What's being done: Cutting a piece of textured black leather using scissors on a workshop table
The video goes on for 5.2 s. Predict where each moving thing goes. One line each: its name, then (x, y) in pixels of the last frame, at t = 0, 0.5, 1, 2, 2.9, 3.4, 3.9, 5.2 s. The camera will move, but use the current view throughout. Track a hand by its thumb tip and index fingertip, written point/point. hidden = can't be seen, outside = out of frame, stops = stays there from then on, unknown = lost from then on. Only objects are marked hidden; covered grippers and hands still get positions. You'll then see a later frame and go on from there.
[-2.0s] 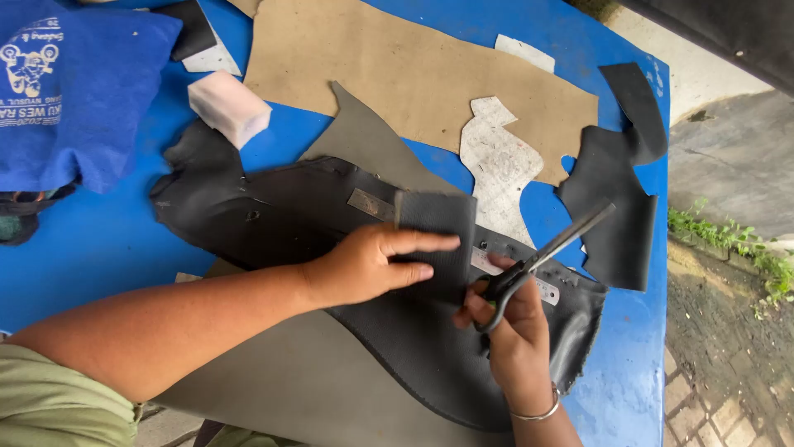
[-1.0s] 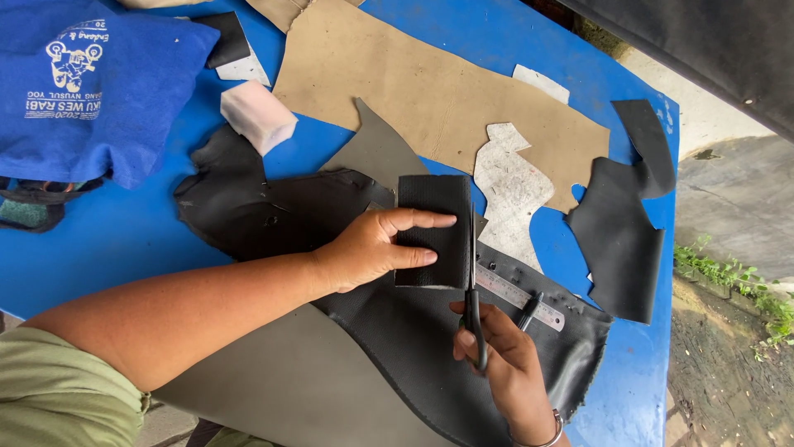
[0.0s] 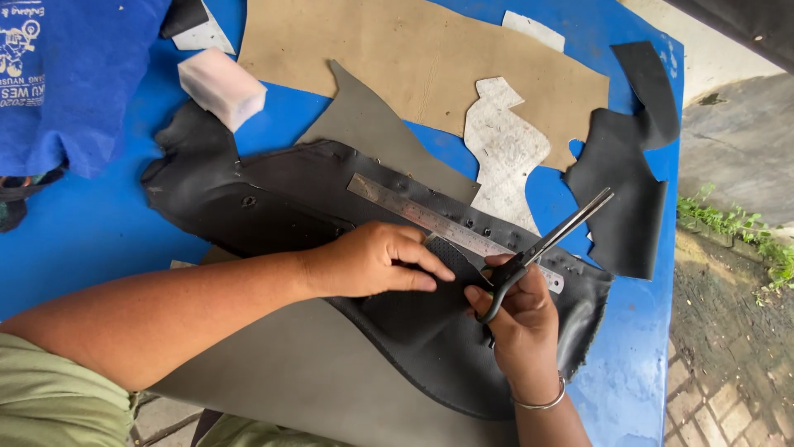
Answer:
small textured black leather piece: (428, 296) (387, 266) (390, 271) (426, 315) (447, 224) (422, 177) (421, 184) (425, 223)
black-handled scissors: (531, 257) (467, 290) (461, 281) (490, 260) (558, 238) (462, 256) (462, 260) (483, 253)
left hand: (434, 288)/(450, 274) (401, 253)/(428, 242) (405, 263)/(431, 253) (420, 314)/(464, 276) (431, 256)/(454, 224) (420, 213)/(432, 176) (419, 220)/(429, 177) (408, 233)/(439, 201)
right hand: (470, 294)/(491, 265) (472, 335)/(457, 304) (462, 322)/(453, 293) (470, 297)/(504, 249) (521, 272)/(526, 245) (447, 304)/(442, 280) (448, 303)/(442, 287) (473, 299)/(457, 274)

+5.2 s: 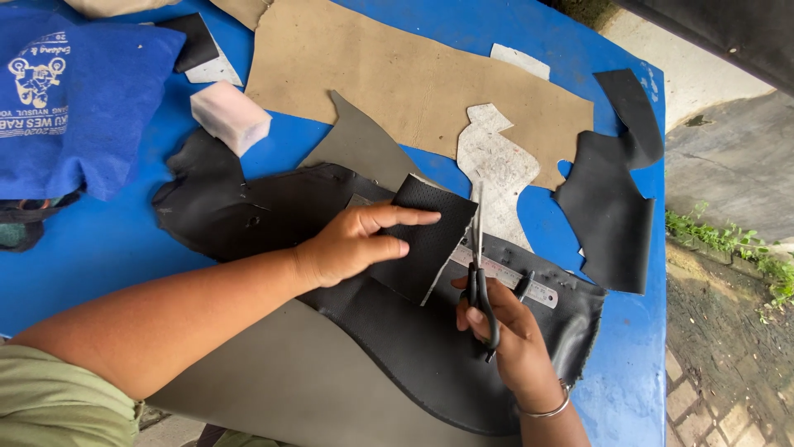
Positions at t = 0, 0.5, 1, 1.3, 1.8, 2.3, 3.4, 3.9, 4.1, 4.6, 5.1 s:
small textured black leather piece: (422, 238) (397, 252) (397, 268) (396, 275) (392, 282) (394, 283) (394, 288) (391, 286) (392, 288) (390, 291) (416, 251)
black-handled scissors: (478, 267) (473, 278) (467, 287) (465, 289) (459, 287) (461, 285) (455, 287) (492, 274) (457, 291) (449, 291) (489, 270)
left hand: (406, 248)/(435, 217) (400, 246)/(426, 220) (397, 265)/(424, 245) (396, 275)/(424, 259) (394, 278)/(422, 267) (396, 276)/(421, 265) (395, 281)/(421, 269) (396, 282)/(420, 275) (396, 284)/(421, 276) (394, 288)/(418, 279) (406, 258)/(432, 221)
right hand: (470, 312)/(454, 288) (474, 320)/(463, 292) (473, 332)/(461, 306) (468, 334)/(463, 306) (467, 337)/(466, 301) (463, 332)/(464, 304) (457, 328)/(456, 310) (486, 323)/(476, 294) (458, 339)/(462, 305) (455, 335)/(460, 306) (472, 313)/(468, 292)

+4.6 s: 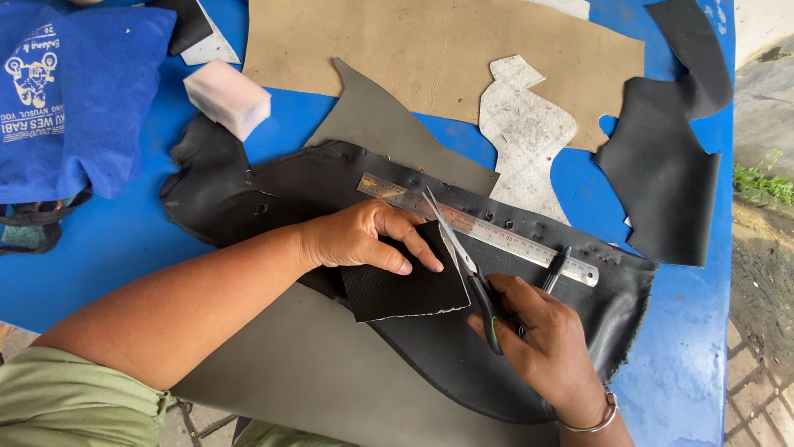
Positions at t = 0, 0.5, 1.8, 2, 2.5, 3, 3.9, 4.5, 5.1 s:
small textured black leather piece: (406, 277) (432, 233) (444, 218) (450, 223) (457, 238) (434, 218) (416, 255) (420, 258) (416, 267)
black-handled scissors: (471, 273) (516, 250) (485, 262) (487, 262) (499, 258) (527, 248) (498, 285) (497, 279) (495, 278)
left hand: (410, 273)/(435, 263) (420, 241)/(449, 199) (443, 246)/(457, 207) (442, 251)/(462, 213) (439, 261)/(469, 233) (430, 230)/(442, 198) (424, 246)/(440, 227) (430, 248)/(446, 224) (426, 258)/(447, 237)
right hand: (479, 320)/(484, 289) (497, 298)/(492, 275) (472, 308)/(458, 296) (470, 307)/(462, 299) (484, 305)/(476, 300) (514, 302)/(501, 276) (512, 332)/(493, 318) (508, 329)/(493, 317) (501, 327)/(490, 307)

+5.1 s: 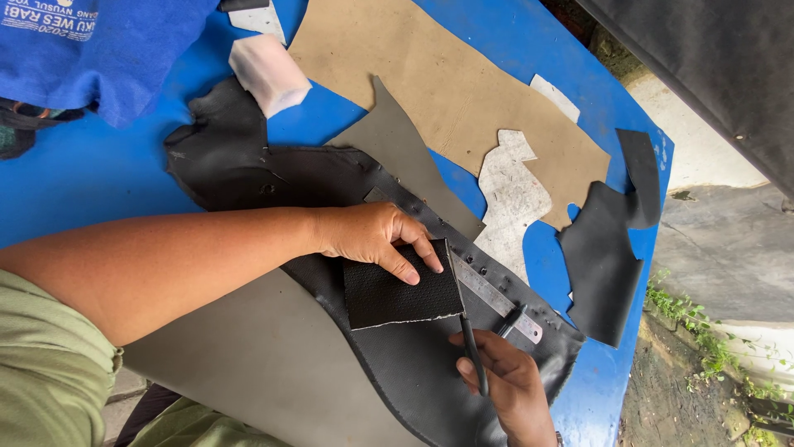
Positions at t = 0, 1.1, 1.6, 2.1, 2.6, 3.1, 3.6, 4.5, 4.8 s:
small textured black leather piece: (402, 288) (394, 298) (394, 298) (437, 242) (447, 248) (444, 225) (448, 244) (450, 267) (455, 270)
black-handled scissors: (463, 317) (454, 313) (461, 308) (485, 307) (463, 314) (465, 291) (469, 292) (478, 291) (533, 320)
left hand: (414, 282)/(437, 269) (409, 296)/(434, 287) (409, 296)/(435, 287) (427, 255)/(454, 219) (433, 274)/(463, 241) (432, 253)/(459, 216) (430, 269)/(462, 234) (429, 291)/(463, 259) (436, 299)/(470, 267)
right hand: (460, 363)/(451, 342) (448, 356)/(440, 342) (450, 351)/(444, 344) (472, 349)/(456, 324) (448, 350)/(433, 322) (447, 319)/(435, 309) (443, 328)/(439, 316) (450, 327)/(446, 327) (470, 330)/(494, 295)

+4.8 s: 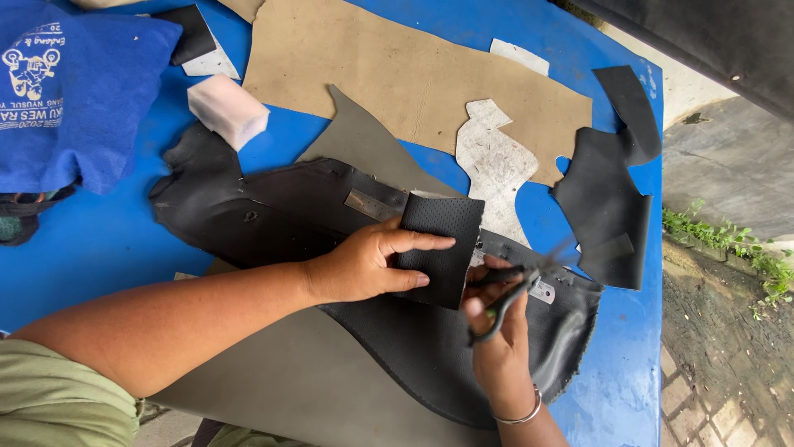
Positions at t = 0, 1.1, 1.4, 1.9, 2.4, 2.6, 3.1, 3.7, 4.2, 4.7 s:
small textured black leather piece: (438, 248) (443, 291) (437, 247) (406, 180) (411, 190) (416, 199) (426, 221) (431, 309) (423, 321) (408, 182)
black-handled scissors: (527, 279) (552, 265) (533, 261) (480, 257) (465, 263) (470, 261) (477, 265) (506, 268) (484, 272) (445, 272)
left hand: (427, 281)/(451, 242) (422, 299)/(445, 283) (422, 261)/(440, 240) (398, 202)/(404, 172) (400, 211)/(411, 182) (404, 219)/(416, 192) (410, 239)/(425, 215) (421, 293)/(442, 282) (387, 309)/(427, 327) (407, 214)/(415, 181)
right hand: (466, 303)/(486, 264) (484, 291)/(518, 260) (470, 292)/(498, 260) (465, 295)/(455, 271) (450, 306)/(446, 284) (453, 304)/(448, 285) (457, 301)/(453, 281) (460, 309)/(486, 261) (450, 307)/(481, 265) (435, 316)/(424, 297)

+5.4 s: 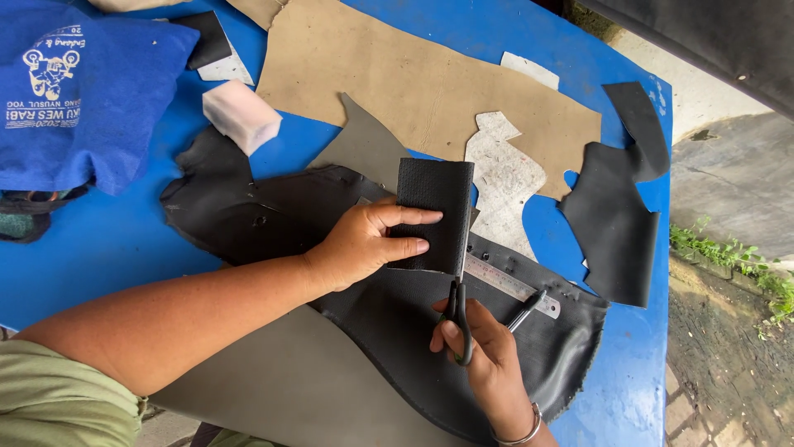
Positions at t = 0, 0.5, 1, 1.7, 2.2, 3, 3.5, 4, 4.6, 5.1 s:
small textured black leather piece: (432, 216) (441, 233) (453, 284) (460, 270) (485, 297) (485, 196) (488, 220) (494, 241) (433, 232) (427, 235)
black-handled scissors: (459, 281) (471, 278) (566, 288) (548, 288) (567, 282) (499, 269) (504, 283) (520, 271) (502, 281) (497, 281)
left hand: (426, 246)/(440, 216) (429, 260)/(445, 233) (417, 300)/(451, 293) (452, 279)/(456, 247) (469, 294)/(488, 204) (479, 215)/(492, 177) (484, 237)/(500, 205) (483, 255)/(505, 229) (407, 238)/(467, 214) (433, 233)/(462, 214)
right hand: (445, 323)/(434, 312) (450, 320)/(444, 307) (498, 299)/(532, 267) (472, 302)/(506, 273) (493, 298)/(528, 276) (478, 314)/(473, 287) (481, 309)/(477, 294) (493, 305)/(486, 302) (499, 332)/(479, 294) (485, 329)/(479, 299)

